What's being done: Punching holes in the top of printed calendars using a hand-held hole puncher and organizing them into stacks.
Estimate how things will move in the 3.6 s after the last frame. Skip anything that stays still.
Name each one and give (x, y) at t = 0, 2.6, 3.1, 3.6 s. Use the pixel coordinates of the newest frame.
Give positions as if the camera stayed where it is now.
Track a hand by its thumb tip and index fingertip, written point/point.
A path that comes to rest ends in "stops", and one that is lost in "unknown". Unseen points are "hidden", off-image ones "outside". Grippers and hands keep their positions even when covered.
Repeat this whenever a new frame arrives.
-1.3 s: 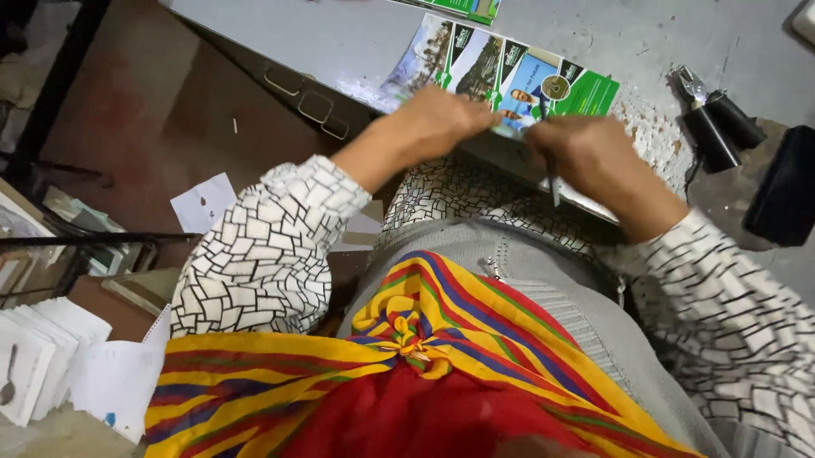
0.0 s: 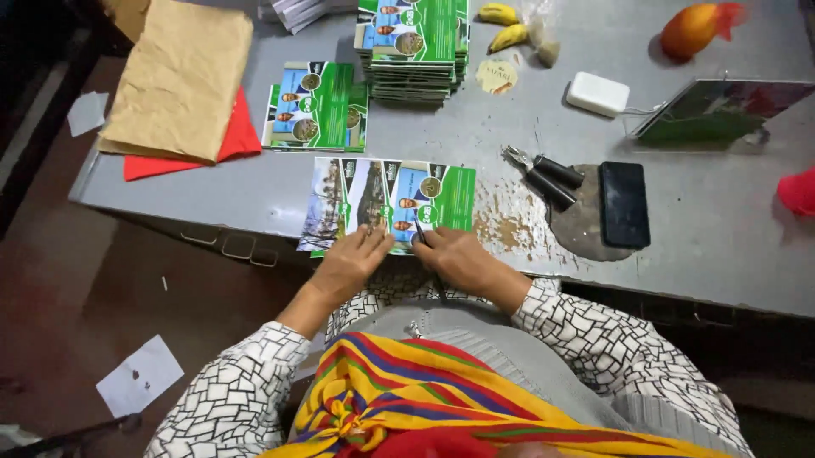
green printed calendar: (387, 206) (362, 216) (362, 216) hidden
left hand: (378, 251)/(393, 238) (240, 336)/(248, 320) (255, 351)/(259, 348) (304, 349)/(308, 351)

